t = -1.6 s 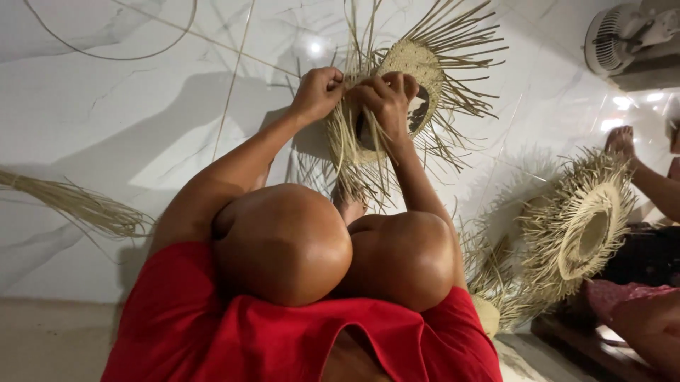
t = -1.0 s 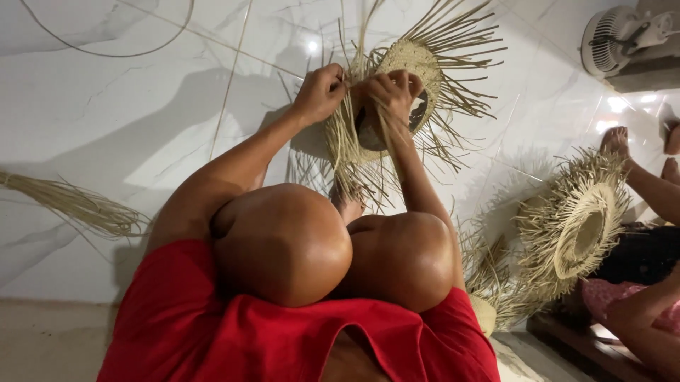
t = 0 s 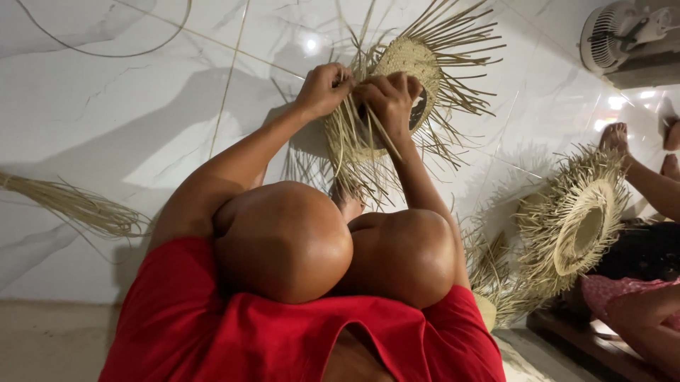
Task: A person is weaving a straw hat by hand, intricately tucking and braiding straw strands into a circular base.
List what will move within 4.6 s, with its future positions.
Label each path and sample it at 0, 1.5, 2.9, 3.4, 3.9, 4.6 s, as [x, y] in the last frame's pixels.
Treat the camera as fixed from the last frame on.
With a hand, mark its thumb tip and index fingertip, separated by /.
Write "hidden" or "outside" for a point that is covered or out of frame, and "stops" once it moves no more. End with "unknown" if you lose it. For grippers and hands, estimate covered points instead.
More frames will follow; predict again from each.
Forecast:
left hand: [350, 85]/[347, 87] [357, 88]/[359, 89] [365, 87]/[361, 86] [363, 93]/[357, 94] [364, 92]/[354, 97] [369, 90]/[357, 97]
right hand: [349, 85]/[356, 92] [368, 71]/[368, 79] [370, 89]/[375, 93] [358, 132]/[367, 113] [375, 193]/[373, 189] [399, 155]/[405, 163]

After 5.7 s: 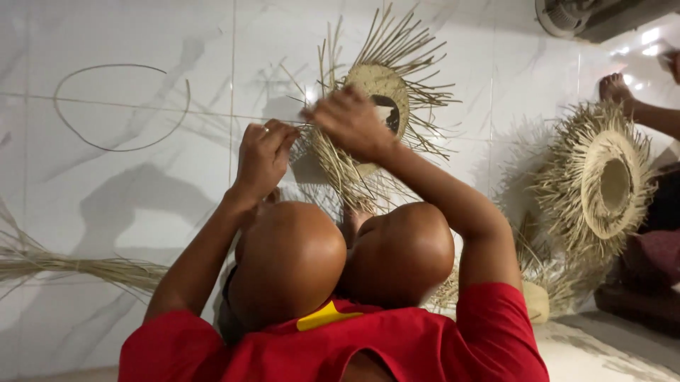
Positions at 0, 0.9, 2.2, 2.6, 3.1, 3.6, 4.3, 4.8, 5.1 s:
partly woven straw hat on a dark mold: [370, 117] [333, 118] [353, 117] [357, 117] [357, 116] stops
left hand: [294, 134]/[299, 135] [220, 132]/[228, 133] [283, 146]/[284, 143] [298, 122]/[298, 118] [305, 117]/[306, 116] [301, 113]/[303, 111] [303, 116]/[305, 112] [303, 114]/[306, 111] [305, 108]/[306, 106]
right hand: [319, 109]/[316, 109] [309, 99]/[307, 102] [330, 106]/[333, 111] [325, 109]/[331, 113] [322, 105]/[331, 108] [319, 106]/[321, 111] [304, 109]/[304, 105] [307, 102]/[311, 101] [309, 109]/[310, 107]

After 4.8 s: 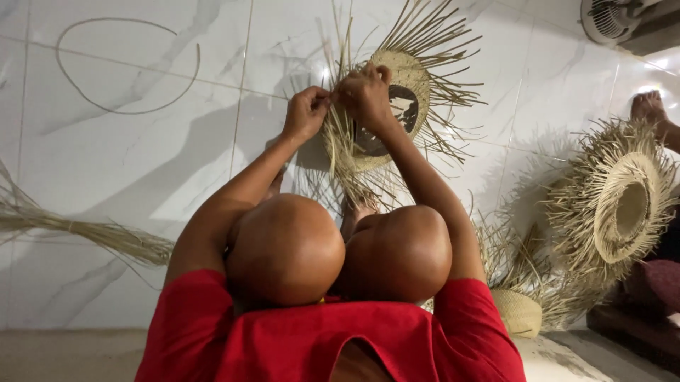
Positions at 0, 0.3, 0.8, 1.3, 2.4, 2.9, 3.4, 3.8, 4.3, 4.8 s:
left hand: [330, 104]/[333, 101] [332, 97]/[333, 95] [335, 92]/[331, 94] [335, 98]/[333, 102] [369, 103]/[348, 93] [356, 103]/[342, 100] [351, 76]/[356, 81] [362, 106]/[356, 107] [364, 109]/[357, 100] [343, 104]/[352, 103]
right hand: [335, 92]/[340, 91] [337, 99]/[338, 98] [337, 97]/[342, 99] [354, 81]/[359, 85] [384, 133]/[429, 102] [375, 137]/[409, 100] [320, 175]/[305, 163] [378, 95]/[373, 100] [368, 104]/[371, 106] [324, 103]/[313, 111]

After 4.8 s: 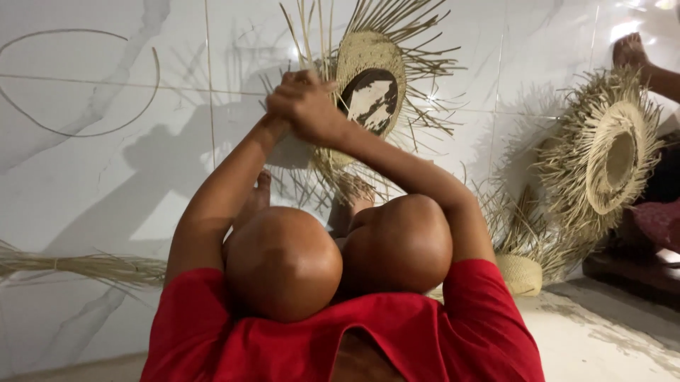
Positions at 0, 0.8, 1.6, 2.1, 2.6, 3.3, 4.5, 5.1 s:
partly woven straw hat on a dark mold: [361, 98] [347, 100] [350, 98] [349, 101] [344, 98] stops
left hand: [311, 94]/[321, 90] [301, 96]/[296, 92] [298, 98]/[295, 97] [301, 91]/[298, 90] [294, 90]/[294, 88] [300, 89]/[297, 88] [302, 88]/[297, 98] [303, 90]/[302, 92]
right hand: [287, 99]/[277, 109] [342, 97]/[331, 65] [294, 87]/[310, 89] [296, 83]/[307, 89] [296, 94]/[294, 88] [295, 90]/[294, 86] [310, 83]/[311, 82] [308, 80]/[308, 82]

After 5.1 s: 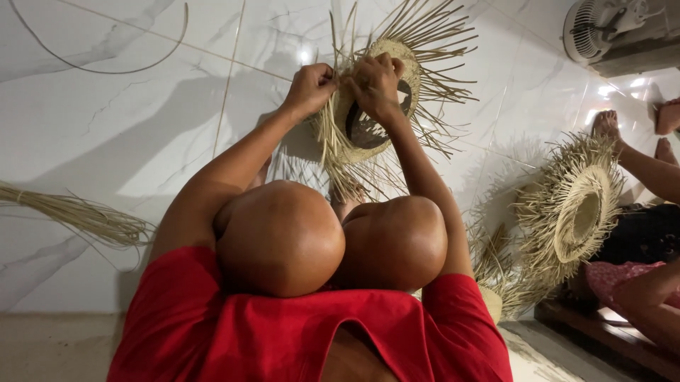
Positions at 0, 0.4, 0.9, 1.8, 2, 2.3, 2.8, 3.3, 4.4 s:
left hand: [338, 86]/[336, 87] [339, 86]/[338, 88] [341, 86]/[336, 89] [346, 84]/[349, 80] [350, 83]/[347, 84] [346, 84]/[345, 85] [349, 86]/[347, 87] [351, 89]/[350, 87] [354, 91]/[354, 86]
right hand: [347, 77]/[347, 78] [343, 74]/[348, 74] [341, 83]/[343, 80] [352, 71]/[357, 73] [357, 68]/[362, 76] [350, 92]/[355, 89] [352, 88]/[358, 91] [360, 67]/[366, 70] [367, 71]/[366, 73]

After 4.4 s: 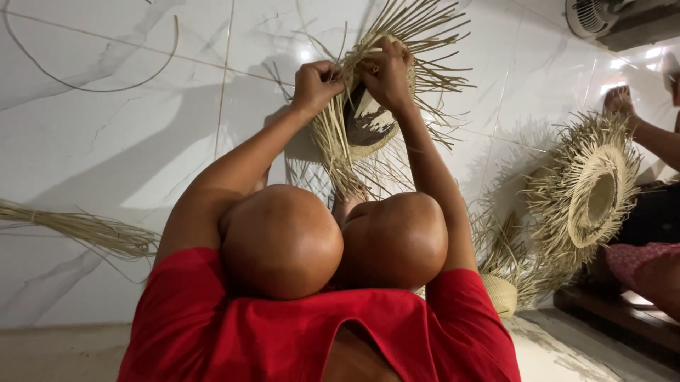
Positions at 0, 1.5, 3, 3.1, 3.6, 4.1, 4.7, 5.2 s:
left hand: [346, 86]/[344, 81] [318, 78]/[319, 76] [315, 77]/[317, 74] [314, 78]/[316, 76] [318, 72]/[317, 72] [320, 69]/[323, 70] stops
right hand: [357, 65]/[356, 67] [284, 66]/[276, 67] [320, 66]/[326, 66] [320, 71]/[324, 67] [320, 57]/[325, 56] [322, 78]/[328, 81] [330, 53]/[341, 54] [328, 66]/[330, 66]

